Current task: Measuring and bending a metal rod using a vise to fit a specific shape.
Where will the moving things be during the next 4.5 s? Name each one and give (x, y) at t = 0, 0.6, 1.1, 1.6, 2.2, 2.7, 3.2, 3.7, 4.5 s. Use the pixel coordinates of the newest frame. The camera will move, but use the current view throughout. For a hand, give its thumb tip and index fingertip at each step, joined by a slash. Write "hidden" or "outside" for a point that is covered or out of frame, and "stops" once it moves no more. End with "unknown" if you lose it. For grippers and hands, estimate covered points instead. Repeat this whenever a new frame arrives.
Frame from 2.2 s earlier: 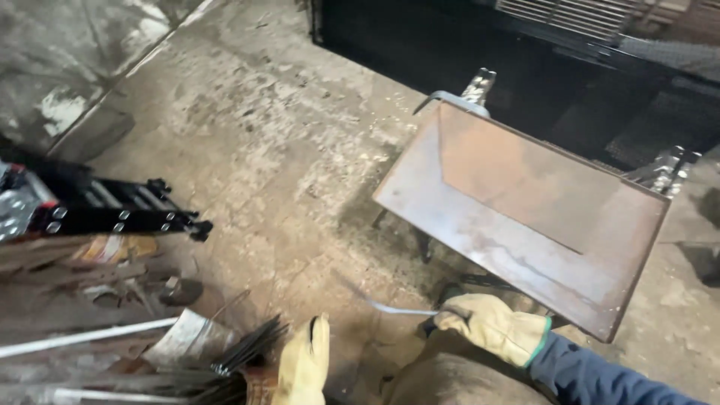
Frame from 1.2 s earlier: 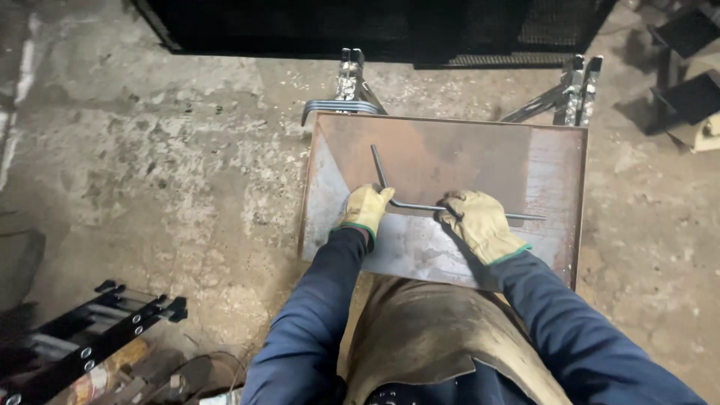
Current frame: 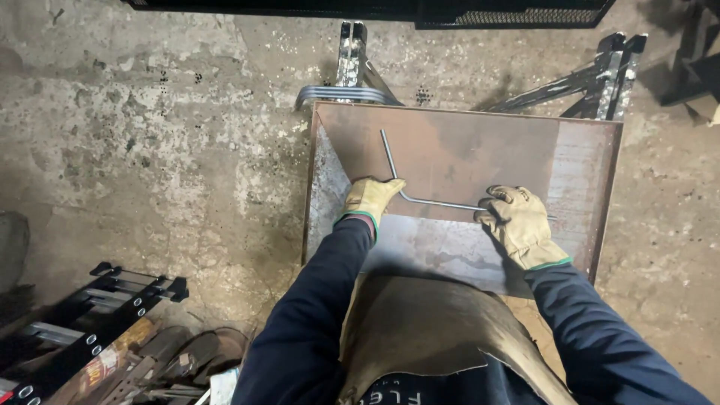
left hand: (404, 180)/(386, 203) (401, 182)/(385, 203) (405, 185)/(391, 204) (402, 184)/(393, 200) (403, 185)/(391, 204) (404, 183)/(394, 199) (404, 182)/(391, 201) (409, 177)/(399, 195) (366, 323)/(370, 327)
right hand: (484, 217)/(482, 211) (487, 220)/(488, 209) (498, 221)/(500, 210) (499, 220)/(498, 209) (501, 223)/(498, 213) (502, 221)/(498, 214) (500, 219)/(500, 209) (499, 230)/(522, 187) (474, 215)/(477, 208)

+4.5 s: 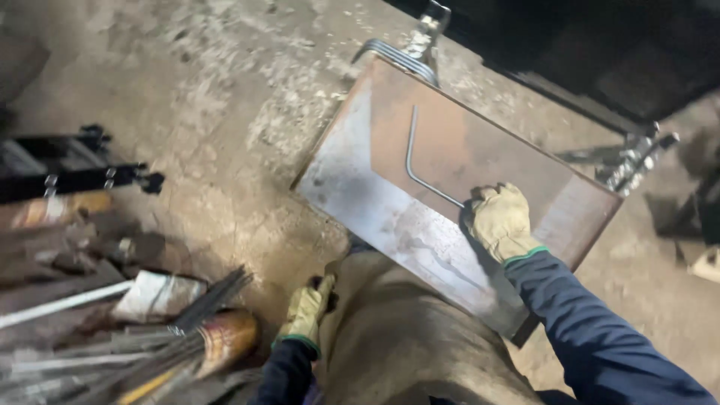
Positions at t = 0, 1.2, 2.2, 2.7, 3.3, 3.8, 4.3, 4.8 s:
bent metal rod: (439, 192) outside outside outside outside outside outside outside
left hand: (330, 275)/(330, 284) outside outside outside outside outside outside outside
right hand: (469, 218)/(474, 214) outside outside outside outside outside outside outside

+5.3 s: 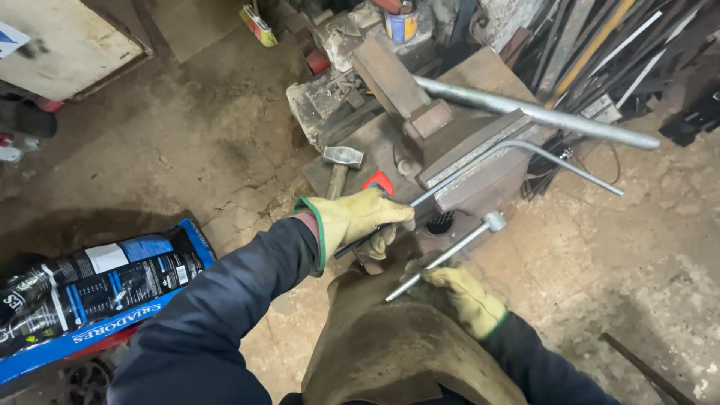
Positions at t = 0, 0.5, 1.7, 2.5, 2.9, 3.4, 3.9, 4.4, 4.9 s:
red tape measure: (378, 183) (381, 180) (390, 273) (403, 264) (398, 288) (390, 298) (289, 300) (315, 266) (344, 241)
steel vise handle: (439, 261) (484, 243) (484, 243) (484, 243) (484, 243) (484, 243) (484, 243) (484, 243) (454, 246)
left hand: (410, 212)/(408, 228) (387, 208)/(362, 170) (393, 299)/(378, 241) (398, 299)/(395, 256) (418, 311)/(415, 260) (399, 310)/(404, 259) (307, 306)/(312, 272) (318, 277)/(319, 263) (376, 232)/(378, 225)
right hand: (436, 275)/(430, 269) (436, 287)/(434, 277) (420, 281)/(420, 255) (427, 268)/(417, 254) (448, 295)/(434, 287) (414, 288)/(415, 273) (474, 215)/(459, 231) (465, 235)/(465, 242) (443, 270)/(448, 265)

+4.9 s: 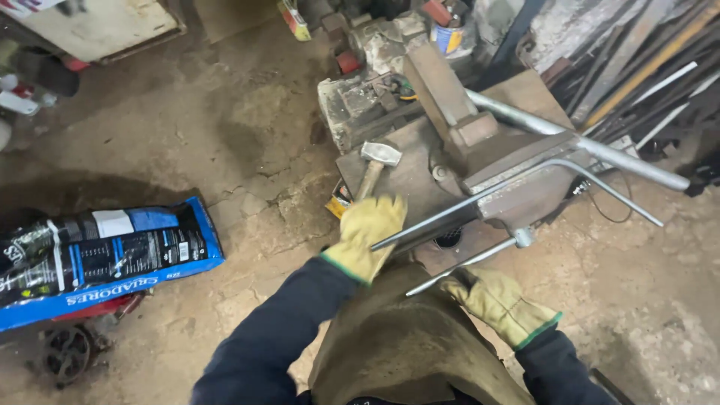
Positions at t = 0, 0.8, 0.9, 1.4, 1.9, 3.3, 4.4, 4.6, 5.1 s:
bent metal rod: (512, 180) (522, 189) (515, 197) (521, 200) (505, 193) (468, 188) (518, 171) stops
red tape measure: (358, 252) (404, 217) (404, 217) (404, 217) (404, 217) hidden (413, 296) (394, 312) (304, 299)
steel vise handle: (464, 266) (488, 260) (472, 256) (554, 234) (548, 224) (447, 275) (490, 250) stops
left hand: (383, 243)/(385, 236) (429, 261)/(427, 252) (453, 239)/(442, 234) (458, 236)/(447, 232) (449, 231)/(434, 225) (422, 232)/(410, 249) (408, 320)/(407, 261) (391, 336)/(398, 283) (325, 312)/(326, 273)
right hand: (446, 287)/(451, 282) (419, 277)/(415, 268) (440, 276)/(445, 271) (533, 227)/(534, 221) (549, 224)/(543, 219) (416, 312)/(414, 301) (426, 287)/(421, 270) (421, 298)/(417, 287) (468, 252)/(433, 254)

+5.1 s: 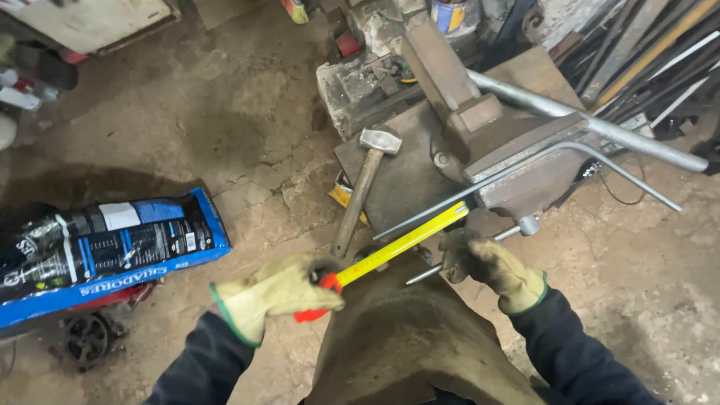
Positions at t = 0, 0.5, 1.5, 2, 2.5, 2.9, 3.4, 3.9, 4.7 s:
bent metal rod: (522, 164) (522, 164) (522, 164) (478, 154) (484, 152) (488, 149) (521, 180) stops
red tape measure: (321, 295) (335, 257) (371, 190) (371, 190) (371, 190) (371, 190) (391, 187) (400, 244) (342, 278)
steel vise handle: (464, 255) (464, 255) (443, 248) (458, 234) (528, 193) (464, 228) (469, 248) stops
left hand: (340, 308)/(340, 270) (349, 253)/(363, 235) (402, 187)/(384, 180) (435, 199)/(423, 199) (433, 195)/(419, 195) (438, 193)/(423, 192) (397, 217)/(381, 183) (406, 264)/(391, 219) (344, 304)/(355, 260)
right hand: (482, 246)/(445, 249) (483, 259)/(458, 254) (442, 279)/(442, 273) (417, 254)/(422, 254) (536, 186)/(528, 173) (460, 227)/(448, 228) (455, 271)/(455, 279) (442, 266)/(443, 253) (513, 213)/(479, 224)

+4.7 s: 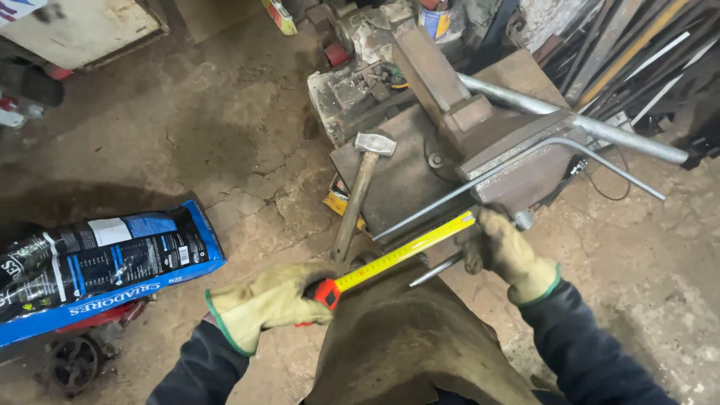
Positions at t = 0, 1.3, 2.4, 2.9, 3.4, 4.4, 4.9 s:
red tape measure: (322, 298) (291, 272) (424, 201) stops
galvanized steel pipe: (571, 118) (571, 118) (571, 118) (533, 144) (559, 209) (401, 293) (321, 290)
steel vise handle: (459, 258) (459, 258) (540, 266) (504, 301) stops
left hand: (329, 319)/(339, 273) (330, 260)/(340, 261) (358, 221)/(343, 203) (364, 269)/(354, 260) (376, 262)/(363, 254) (316, 384)/(306, 371) (262, 375)/(250, 372)
right hand: (493, 222)/(462, 232) (465, 257)/(449, 268) (432, 312)/(448, 303) (546, 245)/(545, 228) (543, 272)/(557, 274) (410, 318)/(404, 282) (401, 264)/(401, 241)

